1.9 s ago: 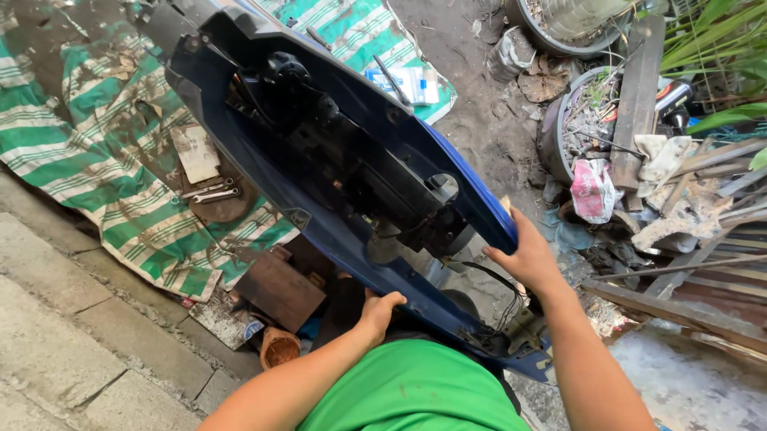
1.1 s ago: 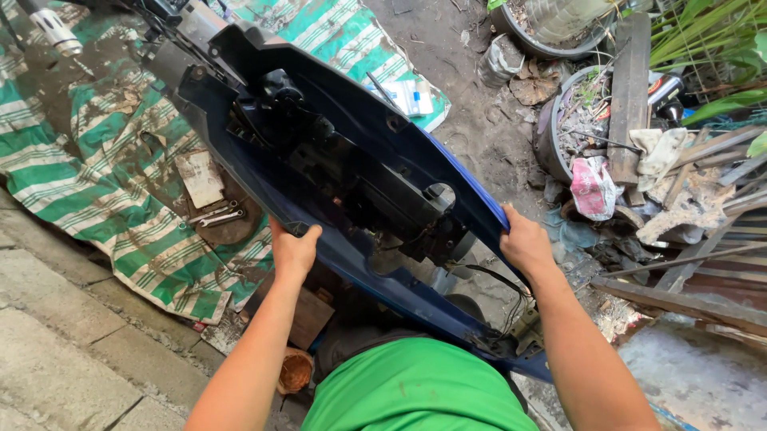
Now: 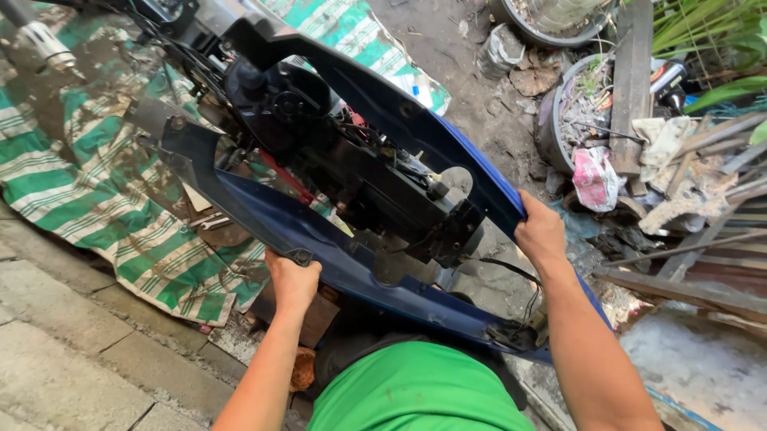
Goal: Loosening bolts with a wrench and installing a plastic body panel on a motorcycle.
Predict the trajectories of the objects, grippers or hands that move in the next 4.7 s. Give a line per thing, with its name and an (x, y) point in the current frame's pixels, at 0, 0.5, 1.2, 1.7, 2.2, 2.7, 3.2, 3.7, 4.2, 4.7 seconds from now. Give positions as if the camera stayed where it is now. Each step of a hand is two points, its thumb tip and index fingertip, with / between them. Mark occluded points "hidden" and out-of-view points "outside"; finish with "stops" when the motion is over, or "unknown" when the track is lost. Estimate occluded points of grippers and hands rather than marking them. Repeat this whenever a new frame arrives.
blue plastic motorcycle body panel: (431, 134) (433, 135) (441, 132) (433, 124) (436, 123) (422, 113) (428, 112) (426, 115) (430, 98) (419, 110)
left hand: (318, 270)/(276, 245) (324, 267)/(282, 245) (328, 262)/(284, 239) (329, 265)/(287, 247) (328, 257)/(285, 241) (322, 249)/(279, 230) (310, 239)/(270, 217) (305, 240)/(268, 219) (316, 243)/(279, 226) (321, 250)/(281, 233)
right hand: (528, 218)/(518, 189) (533, 218)/(523, 188) (533, 212)/(523, 185) (535, 203)/(524, 174) (528, 195)/(518, 165) (519, 178)/(506, 152) (513, 191)/(499, 167) (510, 204)/(499, 172) (530, 180)/(516, 150) (520, 183)/(505, 153)

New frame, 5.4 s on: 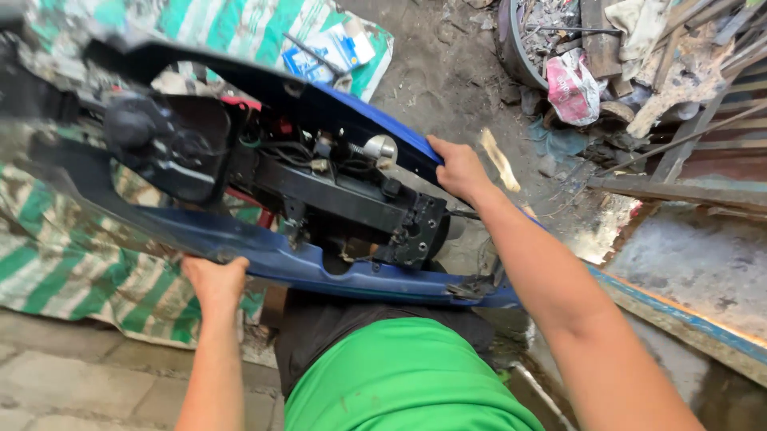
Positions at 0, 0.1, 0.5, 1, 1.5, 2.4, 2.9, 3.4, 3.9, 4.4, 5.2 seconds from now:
blue plastic motorcycle body panel: (342, 108) (338, 107) (337, 106) (341, 104) (350, 101) (367, 100) (367, 100) (375, 98) (358, 118) (358, 109) (362, 111)
left hand: (241, 266)/(200, 246) (239, 266)/(197, 245) (254, 251)/(193, 240) (276, 192)/(258, 180) (332, 130)/(336, 117) (366, 170)/(371, 166) (376, 180)/(370, 176) (386, 137)/(393, 124) (373, 121)/(369, 124) (364, 117)/(374, 113) (367, 120)/(382, 119)
right hand: (442, 167)/(426, 139) (440, 165)/(422, 135) (441, 162)/(426, 132) (436, 160)/(427, 133) (437, 160)/(428, 134) (446, 219)/(445, 207) (444, 220)/(441, 208) (438, 223)/(442, 212) (436, 224)/(446, 224) (448, 200)/(450, 208) (452, 208)/(451, 212)

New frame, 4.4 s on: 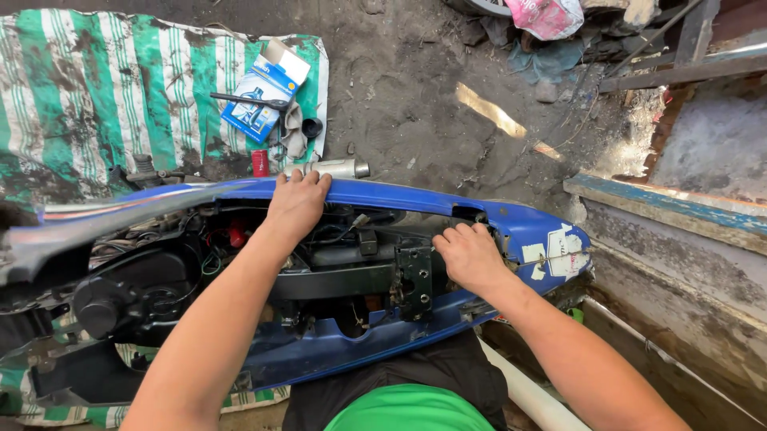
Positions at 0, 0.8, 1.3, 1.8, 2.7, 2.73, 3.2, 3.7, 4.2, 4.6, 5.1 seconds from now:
blue plastic motorcycle body panel: (306, 190) (309, 196) (309, 192) (311, 188) (283, 186) (283, 187) (281, 187) (286, 187) (280, 189) stops
black cable with white plug: hidden hidden hidden (440, 246) hidden hidden hidden hidden (376, 219) (369, 224) (369, 230)
cream wiring harness socket: (361, 220) (361, 220) (361, 220) (361, 220) (361, 220) (361, 220) (361, 220) (361, 220) (361, 220) (356, 235) (357, 238)
left hand: (317, 191)/(327, 178) (321, 196)/(336, 184) (328, 192)/(342, 182) (331, 189)/(342, 179) (301, 182)/(316, 174) (300, 183)/(315, 174) (296, 184)/(309, 174) (305, 197)/(310, 177) (354, 257)/(331, 227) (342, 248)/(342, 231) (337, 246)/(346, 240)
right hand: (439, 245)/(445, 248) (447, 246)/(448, 248) (456, 251)/(453, 252) (451, 256)/(456, 250) (381, 222)/(387, 219) (379, 222)/(386, 218) (376, 225)/(381, 222) (380, 219)/(374, 211) (377, 230)/(367, 214) (374, 235)/(364, 219) (376, 237)/(369, 220)

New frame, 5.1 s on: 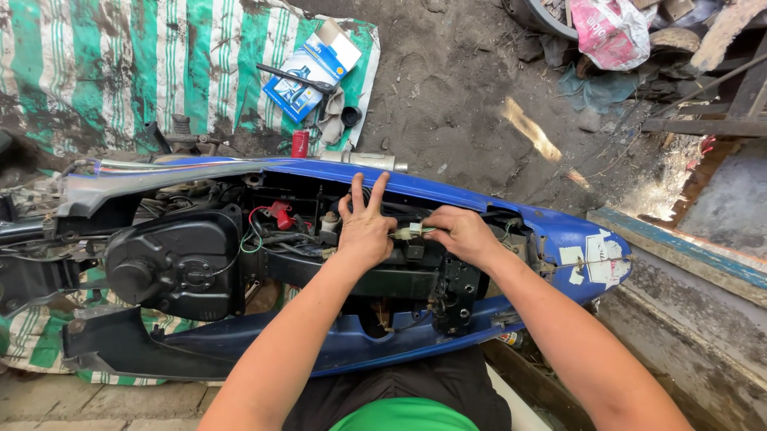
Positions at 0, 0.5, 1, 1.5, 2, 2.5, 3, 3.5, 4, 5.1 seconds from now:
left hand: (384, 239)/(392, 235) (384, 239)/(390, 233) (393, 240)/(391, 231) (393, 233)/(392, 224) (395, 238)/(393, 226) (396, 233)/(392, 226) (396, 237)/(390, 230) (396, 235)/(392, 228) (387, 245)/(380, 224) (383, 241)/(377, 223)
right hand: (423, 236)/(419, 217) (431, 233)/(428, 231) (419, 221)/(421, 236) (420, 220)/(422, 236) (416, 223)/(418, 232) (422, 225)/(422, 232) (414, 232)/(417, 239) (412, 235)/(414, 237) (397, 242)/(393, 227) (385, 235)/(397, 232)

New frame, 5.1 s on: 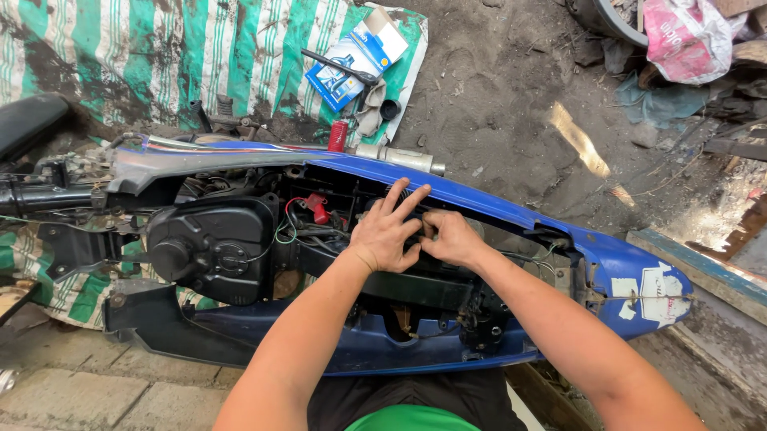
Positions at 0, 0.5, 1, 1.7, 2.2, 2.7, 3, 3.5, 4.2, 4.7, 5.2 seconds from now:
left hand: (416, 247)/(412, 228) (415, 245)/(410, 229) (425, 245)/(420, 229) (426, 252)/(425, 230) (428, 254)/(422, 219) (430, 254)/(427, 226) (435, 246)/(428, 231) (436, 245)/(419, 231) (433, 247)/(418, 233) (436, 244)/(420, 231) (438, 244)/(423, 227)
right hand: (418, 240)/(430, 238) (418, 237)/(430, 237) (453, 250)/(443, 234) (450, 244)/(448, 238) (454, 249)/(449, 237) (457, 238)/(459, 240) (458, 238)/(456, 242) (453, 244)/(454, 252) stops

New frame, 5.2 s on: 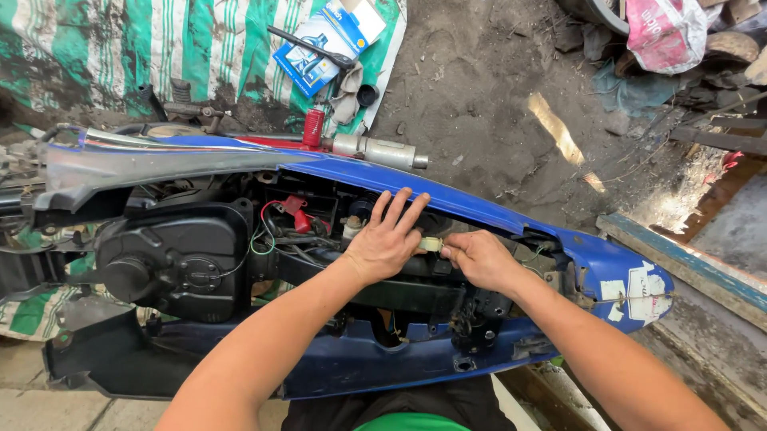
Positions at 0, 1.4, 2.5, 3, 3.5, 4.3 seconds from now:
blue plastic motorcycle body panel: (352, 175) (362, 169) (370, 180) (379, 181) (360, 178) (353, 173)
left hand: (430, 250)/(414, 232) (429, 240)/(411, 229) (427, 245)/(428, 226) (423, 209)/(432, 197) (321, 284)/(291, 283) (290, 377)/(312, 336)
right hand: (443, 249)/(445, 260) (531, 231)/(518, 204) (557, 247)/(534, 231) (528, 226)/(518, 227) (479, 245)/(458, 210) (457, 189)/(456, 184)

